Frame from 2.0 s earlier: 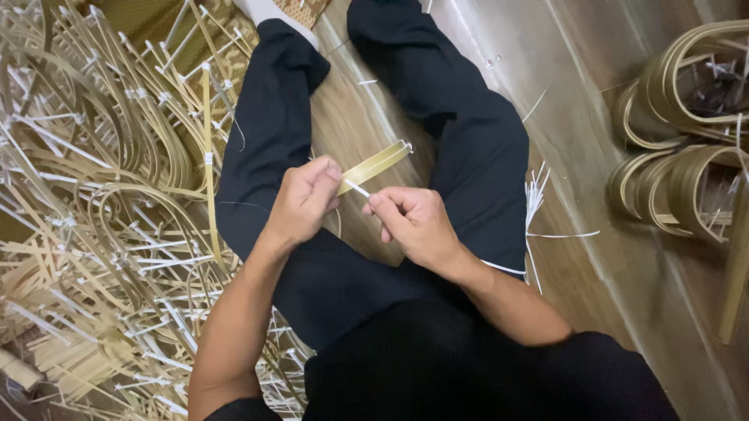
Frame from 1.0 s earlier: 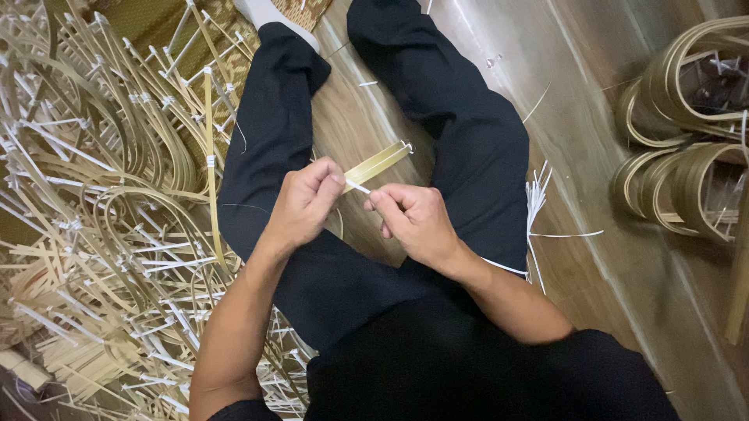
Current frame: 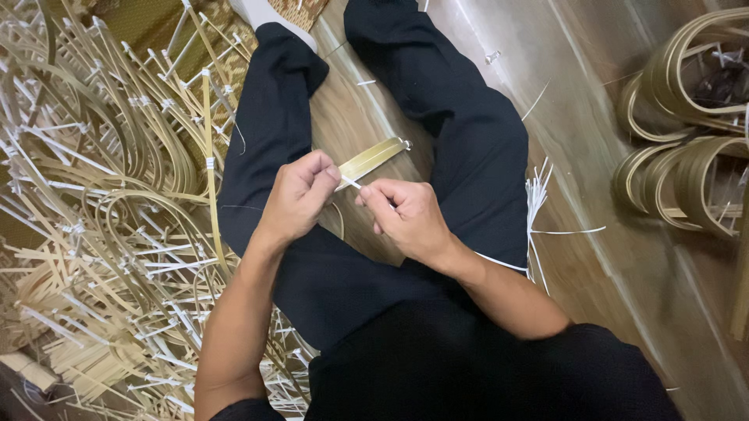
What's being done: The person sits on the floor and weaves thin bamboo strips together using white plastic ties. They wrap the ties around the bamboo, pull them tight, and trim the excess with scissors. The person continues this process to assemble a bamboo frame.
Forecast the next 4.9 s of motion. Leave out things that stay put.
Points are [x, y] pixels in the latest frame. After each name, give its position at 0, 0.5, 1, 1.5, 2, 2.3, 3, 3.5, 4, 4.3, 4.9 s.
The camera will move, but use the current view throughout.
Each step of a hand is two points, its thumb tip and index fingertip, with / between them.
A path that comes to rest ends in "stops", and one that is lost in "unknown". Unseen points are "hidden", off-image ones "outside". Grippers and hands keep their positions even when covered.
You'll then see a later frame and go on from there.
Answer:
U-shaped bamboo frame: [367, 161] [366, 158] [368, 153] [363, 152] [346, 173] [368, 158] [374, 154] [360, 156] [358, 150] [364, 144] [362, 140]
white plastic tie strip: [352, 182] [351, 182] [334, 148] [330, 143] [311, 110] [329, 146] [323, 149] [364, 202] [425, 131] [390, 173] [360, 159]
left hand: [335, 169]/[334, 184] [335, 165]/[336, 178] [336, 166]/[341, 176] [335, 157]/[346, 164] [337, 158]/[347, 168] [337, 164]/[342, 172] [341, 160]/[342, 169] [339, 148]/[343, 158] [341, 142]/[341, 156] [347, 139]/[346, 156] [343, 146]/[347, 162]
right hand: [365, 190]/[357, 203] [360, 179]/[353, 188] [332, 139]/[317, 146] [351, 187]/[351, 159] [312, 135]/[320, 137] [351, 200]/[340, 202] [356, 194]/[349, 188] [375, 265]/[367, 260] [451, 181]/[471, 132] [417, 154]/[406, 135] [363, 163]/[362, 174]

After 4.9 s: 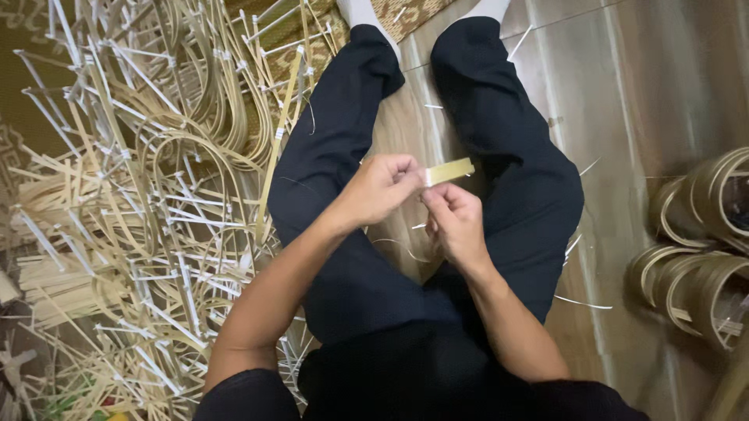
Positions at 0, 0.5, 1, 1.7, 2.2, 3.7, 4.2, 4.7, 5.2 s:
white plastic tie strip: [426, 189] [416, 166] [420, 163] [446, 155] [427, 197] [409, 153] [416, 152] [446, 229] [442, 194]
right hand: [428, 194]/[423, 203] [415, 158]/[412, 158] [438, 213]/[439, 195] [452, 189]/[476, 149] [423, 217]/[434, 213] [401, 126]/[399, 129] [455, 198]/[454, 177] [459, 230]/[453, 200] [442, 204]/[440, 188]

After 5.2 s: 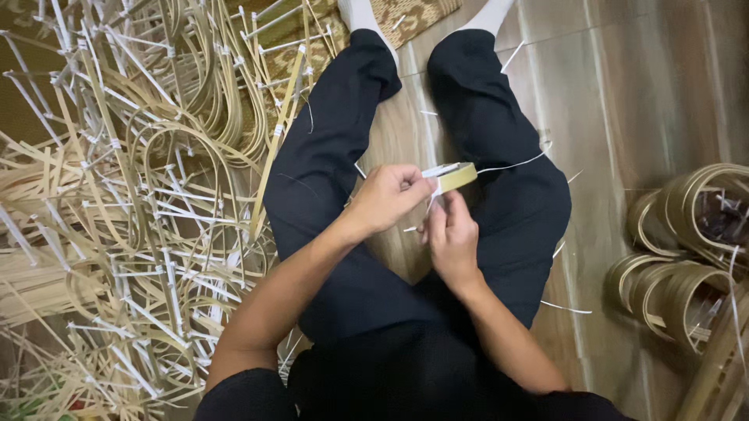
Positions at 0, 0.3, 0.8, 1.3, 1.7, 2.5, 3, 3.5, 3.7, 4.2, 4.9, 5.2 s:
U-shaped bamboo frame: [446, 179] [442, 168] [447, 173] [443, 176] [443, 176] [439, 171] [443, 169] [444, 164] [449, 168] [447, 170] stops
white plastic tie strip: [435, 196] [446, 257] [433, 199] [439, 200] [411, 156] [418, 152] [453, 190] [531, 246] [487, 220] [468, 251] [412, 160] [414, 159]
left hand: [430, 184]/[420, 198] [430, 171]/[413, 191] [435, 179]/[424, 194] [429, 187]/[425, 199] [422, 182]/[421, 199] [427, 185]/[435, 197] [423, 176]/[418, 188] [428, 167]/[413, 186] [434, 171]/[415, 190] [429, 183]/[420, 192] [420, 185]/[419, 196] [419, 183]/[421, 194]
right hand: [435, 207]/[433, 191] [445, 273]/[441, 268] [425, 202]/[416, 198] [435, 201]/[423, 212] [409, 126]/[400, 130] [417, 157]/[414, 139] [434, 219]/[450, 208] [601, 246]/[617, 231] [464, 215]/[466, 195] [433, 205]/[425, 212] [408, 136]/[400, 135] [406, 150]/[396, 143]

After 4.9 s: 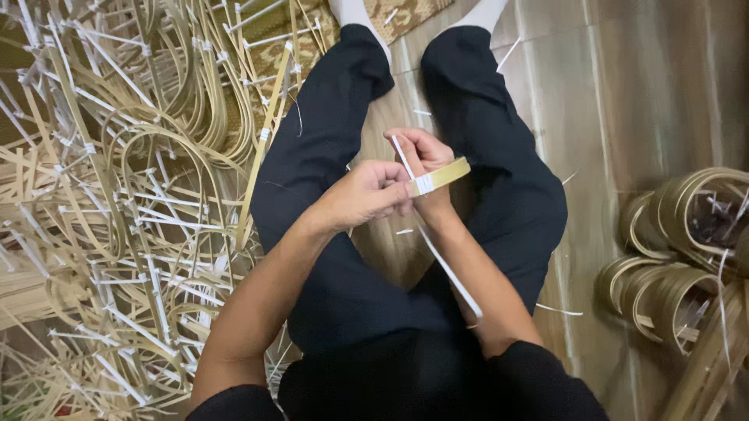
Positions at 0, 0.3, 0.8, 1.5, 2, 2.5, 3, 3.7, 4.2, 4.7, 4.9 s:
white plastic tie strip: [404, 160] [406, 158] [408, 156] [445, 145] [472, 152] [453, 230] [445, 246] [489, 175] [433, 180] [432, 169] [488, 257]
left hand: [414, 187]/[412, 198] [412, 186]/[414, 196] [414, 184]/[414, 198] [407, 180]/[411, 191] [409, 188]/[427, 171] [429, 207]/[429, 185] [429, 202]/[425, 178] [441, 183]/[432, 166] [441, 198]/[433, 173] [442, 204]/[433, 175] [437, 200]/[436, 169]
right hand: [400, 135]/[391, 133] [398, 149]/[388, 142] [418, 169]/[419, 146] [475, 183]/[468, 184] [450, 181]/[443, 181] [446, 182]/[441, 183] [448, 180]/[444, 183] [428, 229]/[420, 233] [429, 156]/[426, 153] [441, 207]/[465, 168] [463, 235]/[486, 202]

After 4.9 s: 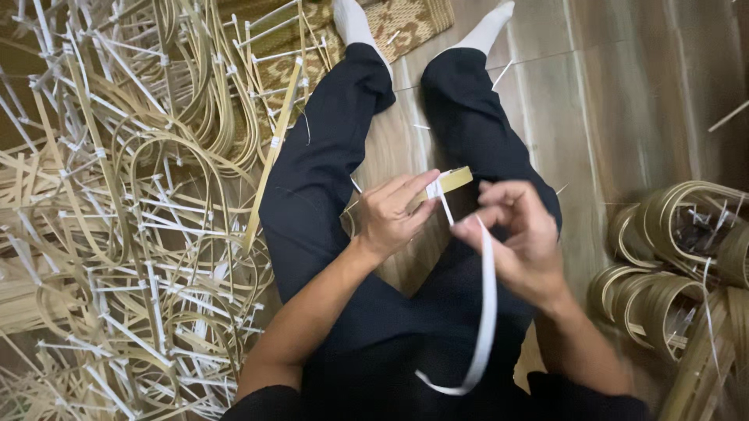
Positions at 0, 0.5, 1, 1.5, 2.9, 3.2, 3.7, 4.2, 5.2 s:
U-shaped bamboo frame: [441, 186] [440, 188] [438, 183] [439, 185] [438, 185] [433, 187] [437, 197] [433, 204] [439, 204]
white plastic tie strip: [486, 248] [525, 170] [468, 235] [451, 206] [460, 207] [454, 235] [415, 241] [431, 204] [446, 194]
left hand: [437, 200]/[436, 171] [440, 200]/[439, 176] [437, 199]/[435, 174] [427, 193]/[423, 186] [421, 192]/[420, 201] [420, 201]/[423, 181] [426, 209]/[420, 187] [425, 210]/[424, 191] [422, 210]/[420, 196]
right hand: [463, 229]/[482, 198] [519, 173]/[529, 141] [463, 253]/[457, 227] [435, 236]/[431, 231] [411, 228]/[409, 226] [413, 208]/[411, 202] [419, 294]/[412, 270] [414, 180]/[401, 174] [461, 233]/[468, 188]

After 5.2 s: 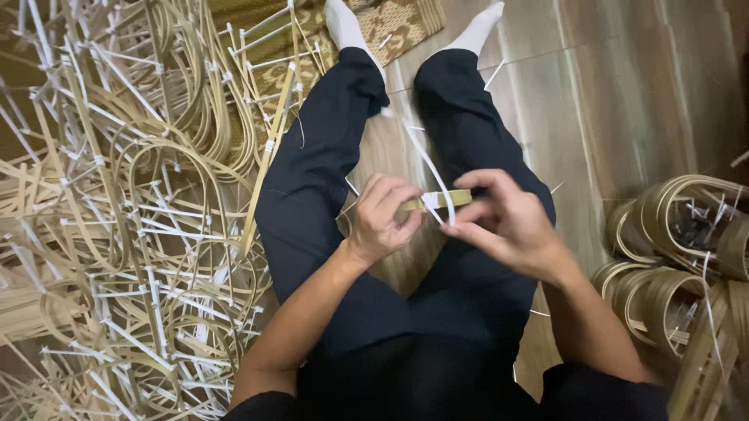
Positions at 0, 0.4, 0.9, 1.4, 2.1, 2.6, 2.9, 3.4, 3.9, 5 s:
white plastic tie strip: [442, 189] [533, 224] [419, 255] [446, 238] [493, 152] [500, 197] [492, 216] [477, 197] [457, 174] [472, 167]
right hand: [457, 228]/[464, 184] [604, 250]/[622, 209] [429, 218]/[438, 190] [465, 265]/[470, 228] [453, 219]/[449, 208] [449, 202]/[451, 196] [442, 212]/[447, 209] [446, 212]/[455, 210] [444, 211]/[448, 203] [443, 206]/[457, 194]

